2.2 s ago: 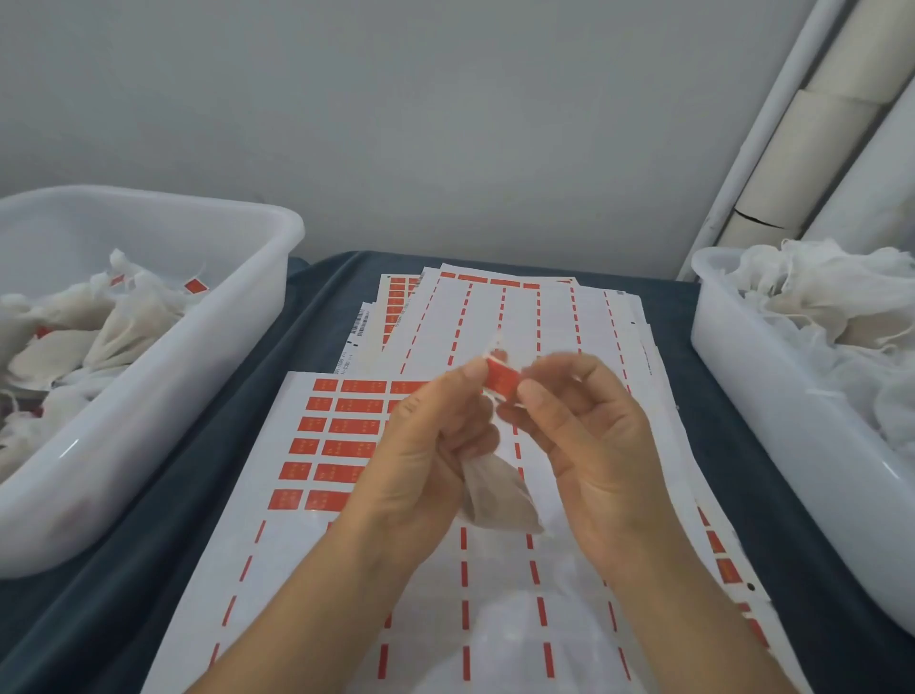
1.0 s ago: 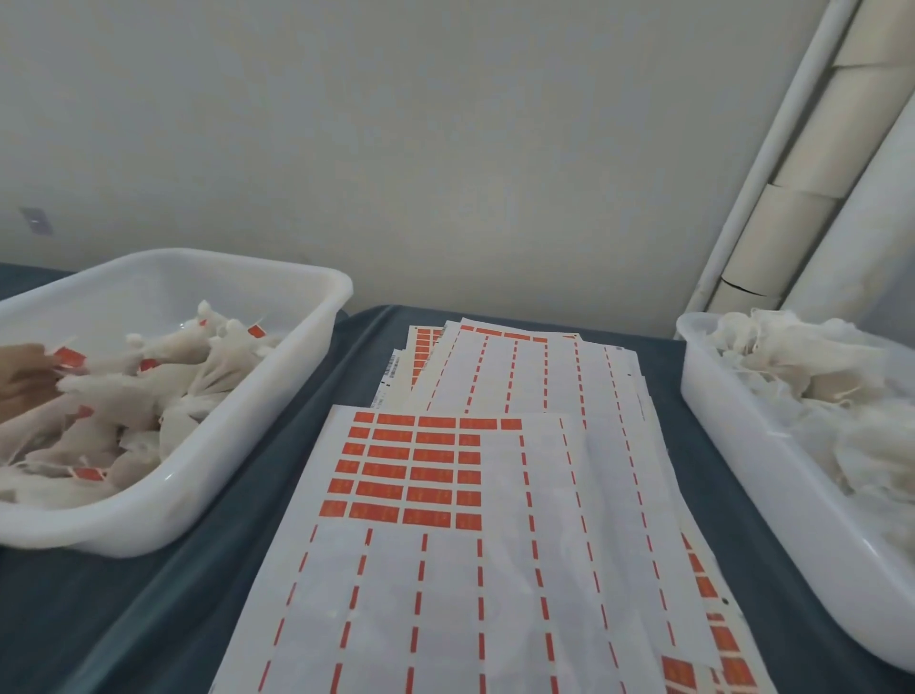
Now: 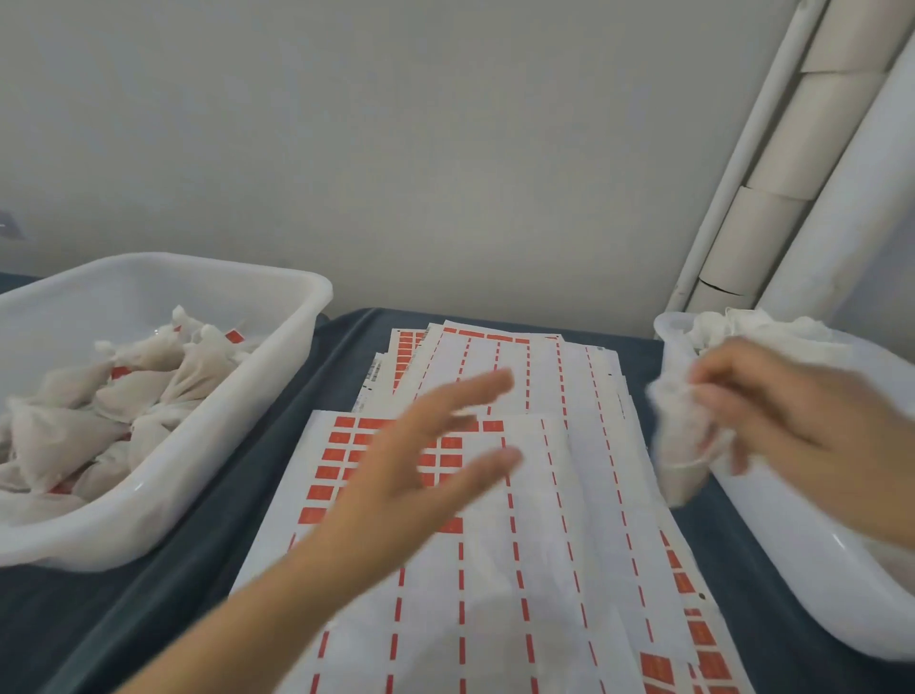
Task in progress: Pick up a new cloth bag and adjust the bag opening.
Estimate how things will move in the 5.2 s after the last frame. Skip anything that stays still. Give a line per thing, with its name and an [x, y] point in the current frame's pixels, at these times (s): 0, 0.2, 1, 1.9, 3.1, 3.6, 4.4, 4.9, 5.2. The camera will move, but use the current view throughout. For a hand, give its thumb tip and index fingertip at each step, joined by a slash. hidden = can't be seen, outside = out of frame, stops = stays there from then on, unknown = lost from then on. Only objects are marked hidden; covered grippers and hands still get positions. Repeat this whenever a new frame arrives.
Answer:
white cloth bag: hidden [500, 497] [467, 514] [471, 490] [463, 503] [494, 535] [492, 522] stops

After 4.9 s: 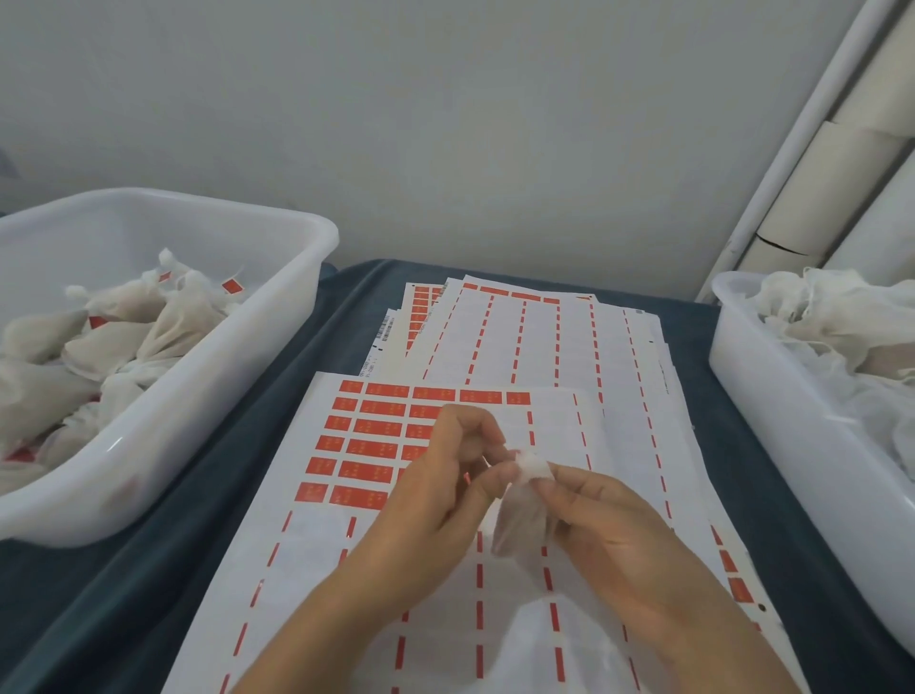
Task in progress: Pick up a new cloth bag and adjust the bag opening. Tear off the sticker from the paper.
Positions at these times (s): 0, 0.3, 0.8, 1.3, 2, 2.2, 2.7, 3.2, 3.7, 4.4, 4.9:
white cloth bag: [522, 511] [528, 517] [533, 486] [528, 527] [417, 487] [417, 457] [416, 408] hidden hidden hidden hidden
red sticker: [506, 398] [506, 398] [506, 398] [506, 398] [506, 398] [506, 398] [506, 398] [523, 357] [523, 350] [493, 296] [568, 427]
white sheet of red stickers: [459, 577] [459, 577] [459, 577] [459, 577] [459, 577] [459, 577] [474, 504] [452, 499] [453, 503] [452, 509] [440, 547]
left hand: [516, 467]/[509, 438] [530, 460]/[519, 432] [545, 483]/[538, 495] [446, 414]/[472, 441] [423, 355]/[446, 348] [490, 368]/[494, 346] [537, 380]/[536, 342] [532, 372]/[536, 345] [533, 359]/[533, 331] [498, 304]/[488, 307] [557, 459]/[553, 442]
right hand: [531, 477]/[486, 474] [539, 474]/[483, 478] [531, 466]/[498, 449] [519, 481]/[489, 465] [574, 398]/[606, 373] [546, 386]/[589, 367] [542, 372]/[544, 371] [545, 371]/[549, 362] [547, 370]/[552, 357] [545, 374]/[598, 348] [560, 416]/[534, 422]

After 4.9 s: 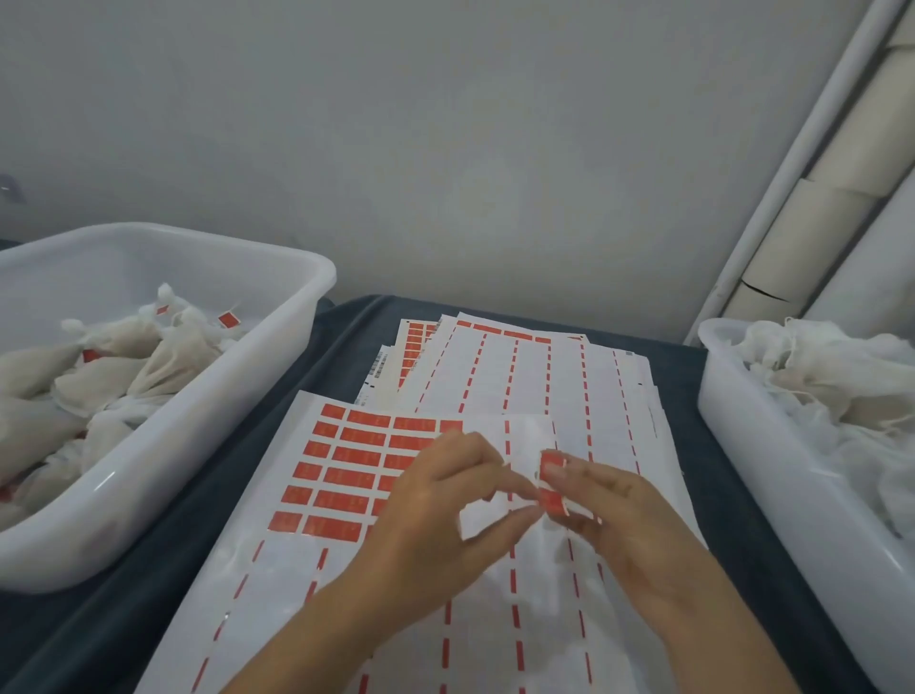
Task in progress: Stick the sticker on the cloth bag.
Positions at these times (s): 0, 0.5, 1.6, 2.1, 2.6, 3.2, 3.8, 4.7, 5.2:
white cloth bag: hidden hidden [431, 553] [420, 556] [396, 589] [398, 588] [410, 567] [457, 511] [452, 533]
red sticker: [552, 482] [541, 399] [550, 406] [550, 435] [493, 508] [498, 508] [478, 486] [510, 496] [498, 492]
left hand: [543, 509]/[540, 491] [552, 531]/[544, 493] [504, 474]/[512, 472] [483, 458]/[488, 475] [499, 483]/[497, 495] [504, 485]/[504, 501] [496, 470]/[493, 489] [518, 498]/[525, 488] [512, 516]/[520, 479]
right hand: [546, 464]/[521, 468] [522, 502]/[542, 417] [510, 495]/[547, 421] [571, 464]/[567, 442] [513, 502]/[505, 495] [509, 503]/[504, 494] [525, 480]/[518, 437] [535, 483]/[527, 479] [527, 492]/[523, 489]

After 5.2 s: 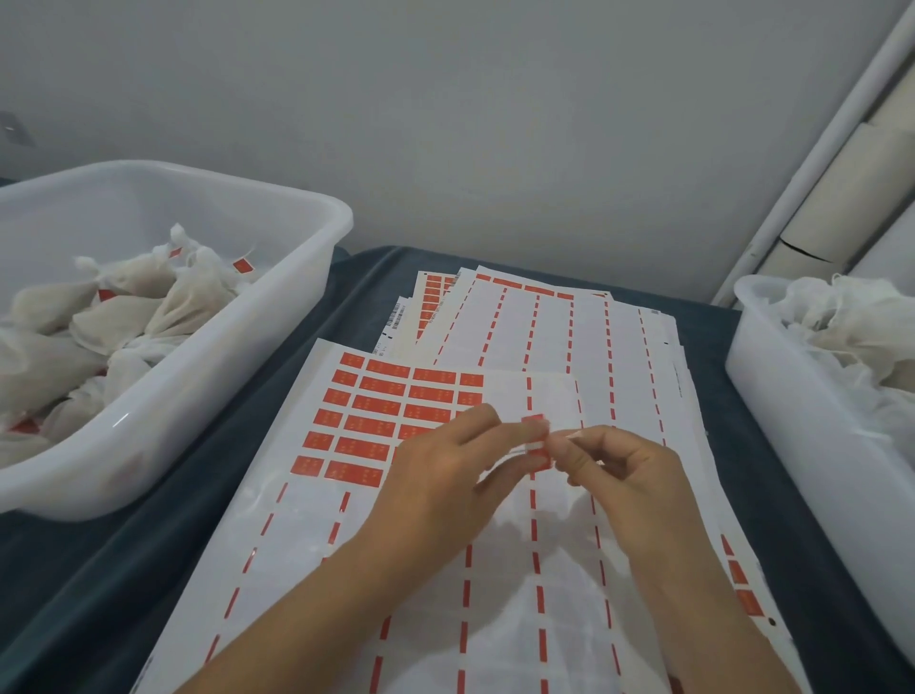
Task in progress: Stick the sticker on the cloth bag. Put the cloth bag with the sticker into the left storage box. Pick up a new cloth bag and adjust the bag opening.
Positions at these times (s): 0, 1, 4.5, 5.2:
white cloth bag: [475, 482] [462, 533] [34, 386] [34, 386]
red sticker: [536, 434] [541, 434] [49, 347] [49, 347]
left hand: [537, 465]/[546, 430] [531, 429]/[544, 422] unknown
right hand: [555, 442]/[550, 439] [555, 438]/[555, 420] unknown

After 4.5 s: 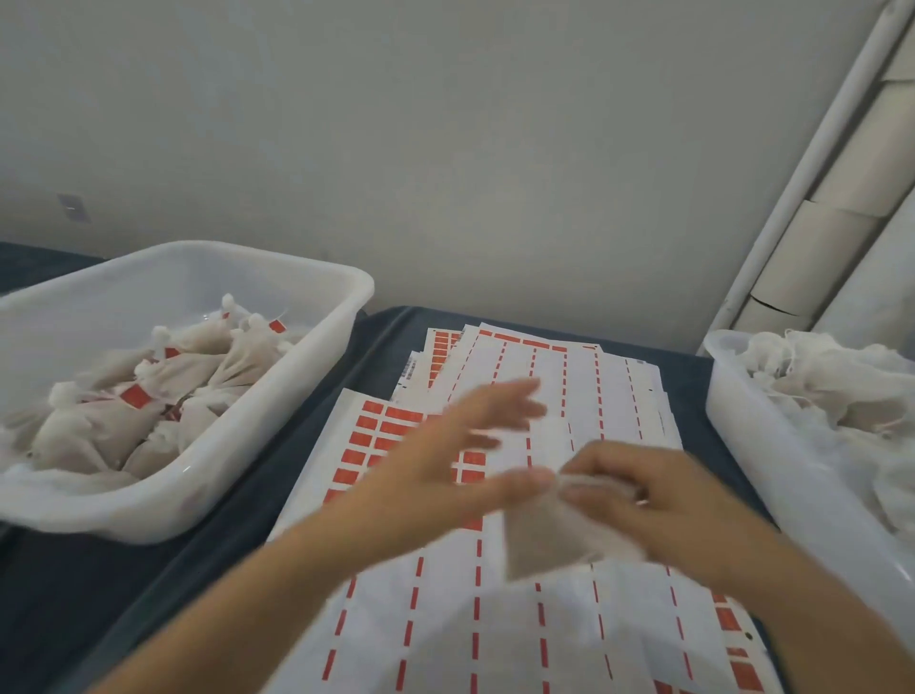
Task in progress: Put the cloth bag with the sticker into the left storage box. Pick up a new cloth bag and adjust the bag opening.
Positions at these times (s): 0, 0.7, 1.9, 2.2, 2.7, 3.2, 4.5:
white cloth bag: hidden [498, 495] [493, 509] [517, 503] [448, 462] [524, 532] [519, 548]

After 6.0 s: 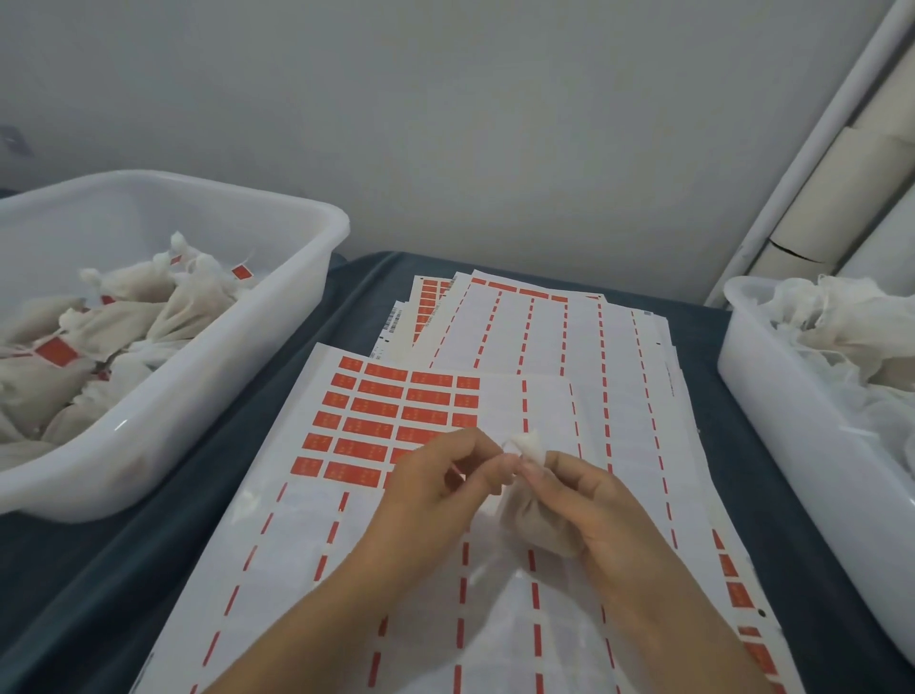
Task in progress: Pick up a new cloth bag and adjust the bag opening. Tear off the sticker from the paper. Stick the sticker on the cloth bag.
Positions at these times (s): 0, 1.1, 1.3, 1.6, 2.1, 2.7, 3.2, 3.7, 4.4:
white cloth bag: [536, 501] hidden hidden hidden [405, 448] hidden hidden hidden hidden
red sticker: [440, 490] [440, 490] [440, 490] [440, 490] [440, 490] [511, 443] [508, 442] [501, 442] [520, 427]
white sheet of red stickers: [460, 558] [437, 529] [438, 529] [478, 516] [506, 521] [506, 516] [506, 511] [501, 506] [496, 512]
left hand: [511, 460]/[505, 484] [464, 407]/[468, 385] [472, 416]/[475, 386] [495, 418]/[499, 390] [534, 468]/[530, 425] [527, 454]/[529, 429] [526, 460]/[529, 432] [515, 444]/[516, 429] [524, 434]/[509, 427]
right hand: [519, 470]/[494, 470] [562, 443]/[592, 403] [522, 504]/[546, 454] [570, 481]/[585, 435] [530, 460]/[554, 431] [540, 446]/[548, 423] [535, 440]/[549, 416] [537, 436]/[549, 415] [542, 410]/[514, 471]

